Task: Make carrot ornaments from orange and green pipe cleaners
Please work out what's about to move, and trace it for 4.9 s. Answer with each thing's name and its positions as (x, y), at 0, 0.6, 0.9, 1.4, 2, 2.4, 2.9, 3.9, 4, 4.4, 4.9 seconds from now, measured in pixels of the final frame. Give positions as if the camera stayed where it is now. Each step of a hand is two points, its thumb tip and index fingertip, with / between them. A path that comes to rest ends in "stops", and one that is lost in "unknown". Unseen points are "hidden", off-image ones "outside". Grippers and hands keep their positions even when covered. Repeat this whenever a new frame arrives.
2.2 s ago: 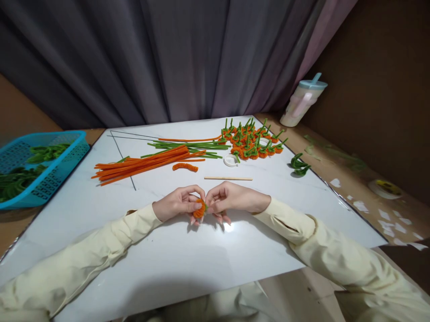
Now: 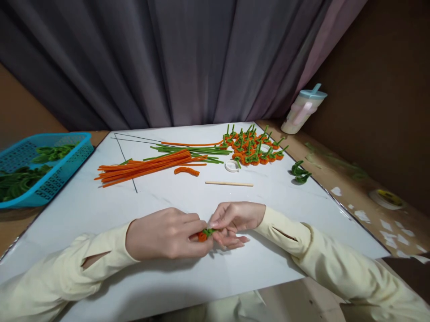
orange pipe cleaner ornament with green stem: (203, 235) (209, 256) (211, 264) (211, 268) (210, 262) (210, 259) (209, 254) (203, 209) (204, 209) (204, 210) (204, 214)
left hand: (200, 234)/(204, 241) (209, 260)/(213, 263) (211, 267)/(214, 272) (215, 270)/(214, 275) (209, 295)/(216, 292) (208, 301)/(216, 299) (204, 245)/(214, 263) (206, 210)/(204, 205) (207, 211)/(205, 208) (206, 212)/(203, 208) (207, 211)/(207, 208)
right hand: (213, 228)/(221, 244) (221, 252)/(225, 261) (221, 264)/(226, 269) (226, 268)/(227, 275) (230, 278)/(230, 284) (228, 278)/(225, 282) (229, 246)/(237, 267) (220, 214)/(209, 204) (218, 215)/(213, 208) (217, 218)/(216, 221) (219, 219)/(213, 219)

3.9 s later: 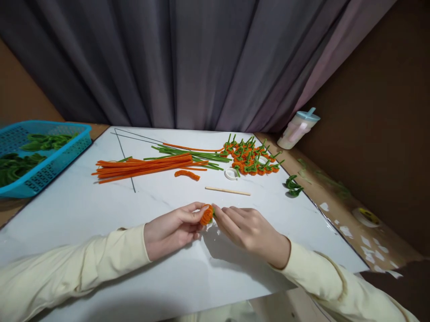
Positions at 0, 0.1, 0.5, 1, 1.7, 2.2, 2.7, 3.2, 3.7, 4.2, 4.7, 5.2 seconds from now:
orange pipe cleaner ornament with green stem: (207, 215) (207, 215) (207, 216) (208, 220) (208, 232) (205, 233) (206, 204) (202, 205) stops
left hand: (210, 216)/(208, 210) (211, 217)/(209, 214) (211, 218)/(207, 214) (214, 217)/(212, 214) (215, 224)/(213, 222) (213, 233)/(210, 228) (211, 209)/(214, 207) (207, 195)/(209, 195) (208, 208)/(206, 202) (208, 208)/(197, 203) (207, 209)/(197, 206) (203, 211)/(194, 212)
right hand: (223, 221)/(213, 210) (221, 221)/(215, 215) (220, 225)/(218, 228) (222, 226)/(215, 226) (215, 235)/(223, 242) (214, 233)/(224, 247) (206, 210)/(214, 224) (207, 204)/(210, 210) (210, 203)/(212, 208) (208, 206)/(208, 210) (207, 204)/(208, 206) (207, 210)/(209, 213)

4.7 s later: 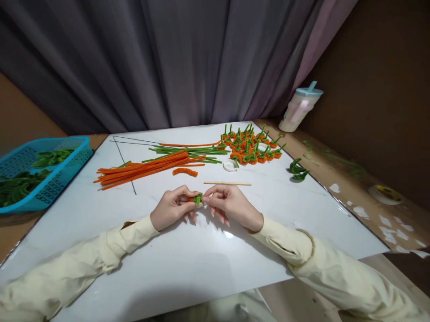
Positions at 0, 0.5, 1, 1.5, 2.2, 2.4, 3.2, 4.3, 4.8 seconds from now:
orange pipe cleaner ornament with green stem: (197, 199) (197, 201) (197, 197) (199, 197) (201, 199) (201, 199) (204, 210) (201, 198) (199, 197)
left hand: (202, 203)/(193, 202) (199, 206)/(191, 207) (202, 206)/(202, 189) (200, 201)/(203, 191) (202, 202)/(204, 193) (203, 200)/(201, 192) (202, 203)/(198, 211) (204, 207)/(206, 193) (201, 186)/(197, 207)
right hand: (201, 198)/(204, 200) (201, 204)/(205, 207) (204, 197)/(207, 201) (210, 193)/(208, 193) (206, 192)/(208, 197) (206, 194)/(209, 199) (208, 202)/(209, 206) (205, 191)/(209, 196) (209, 200)/(200, 197)

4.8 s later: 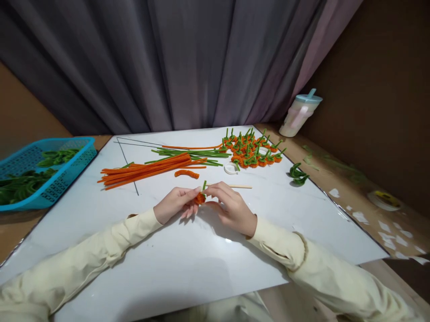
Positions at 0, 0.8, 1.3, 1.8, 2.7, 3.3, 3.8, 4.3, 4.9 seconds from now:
left hand: (202, 188)/(198, 208) (205, 204)/(199, 205) (203, 202)/(201, 194) (201, 196)/(204, 189) (202, 202)/(205, 196) (205, 211)/(206, 202) (205, 212)/(206, 204) (202, 198)/(210, 196) (202, 205)/(208, 202)
right hand: (210, 201)/(201, 198) (204, 206)/(200, 195) (207, 200)/(202, 193) (206, 201)/(205, 191) (209, 201)/(205, 208) (204, 206)/(200, 207) (206, 206)/(200, 209) (207, 202)/(203, 205) (197, 216)/(207, 199)

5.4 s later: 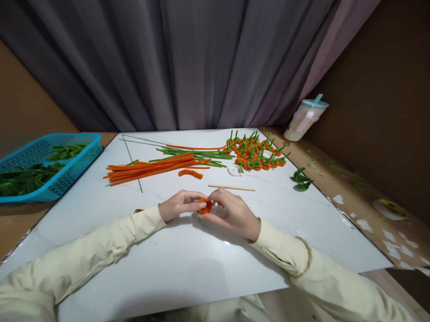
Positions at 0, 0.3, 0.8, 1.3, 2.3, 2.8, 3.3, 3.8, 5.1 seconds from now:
orange pipe cleaner ornament with green stem: (205, 206) (204, 201) (205, 202) (203, 205) (202, 213) (202, 214) (204, 211) (205, 210) (201, 196)
left hand: (206, 205)/(212, 206) (204, 200)/(213, 196) (204, 203)/(212, 198) (206, 217)/(212, 205) (206, 227)/(207, 217) (207, 228)/(206, 220) (208, 225)/(205, 212) (205, 224)/(210, 212) (207, 206)/(208, 194)
right hand: (204, 215)/(208, 205) (204, 210)/(212, 202) (206, 208)/(204, 198) (207, 209)/(204, 208) (207, 214)/(204, 220) (210, 214)/(209, 224) (213, 214)/(197, 209) (208, 214)/(198, 208) (211, 198)/(207, 199)

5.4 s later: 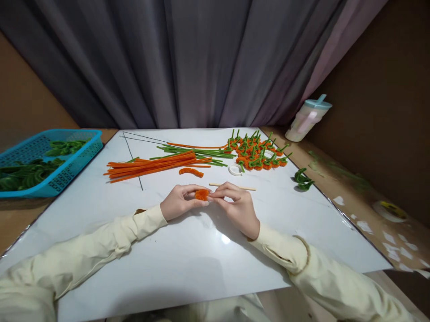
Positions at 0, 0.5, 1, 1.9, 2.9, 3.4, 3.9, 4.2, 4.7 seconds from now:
orange pipe cleaner ornament with green stem: (202, 194) (203, 198) (202, 207) stops
left hand: (208, 204)/(209, 193) (208, 209)/(210, 198) (207, 219)/(209, 208) (206, 224)/(203, 219) (209, 224)/(207, 214) (209, 220)/(202, 215) (209, 222)/(206, 215) stops
right hand: (210, 197)/(208, 199) (213, 198)/(206, 199) (216, 205)/(203, 209) (209, 211)/(203, 215) (209, 209)/(207, 215) (208, 209)/(206, 215) (209, 209)/(206, 216) (205, 213)/(205, 216) (206, 212)/(206, 219)

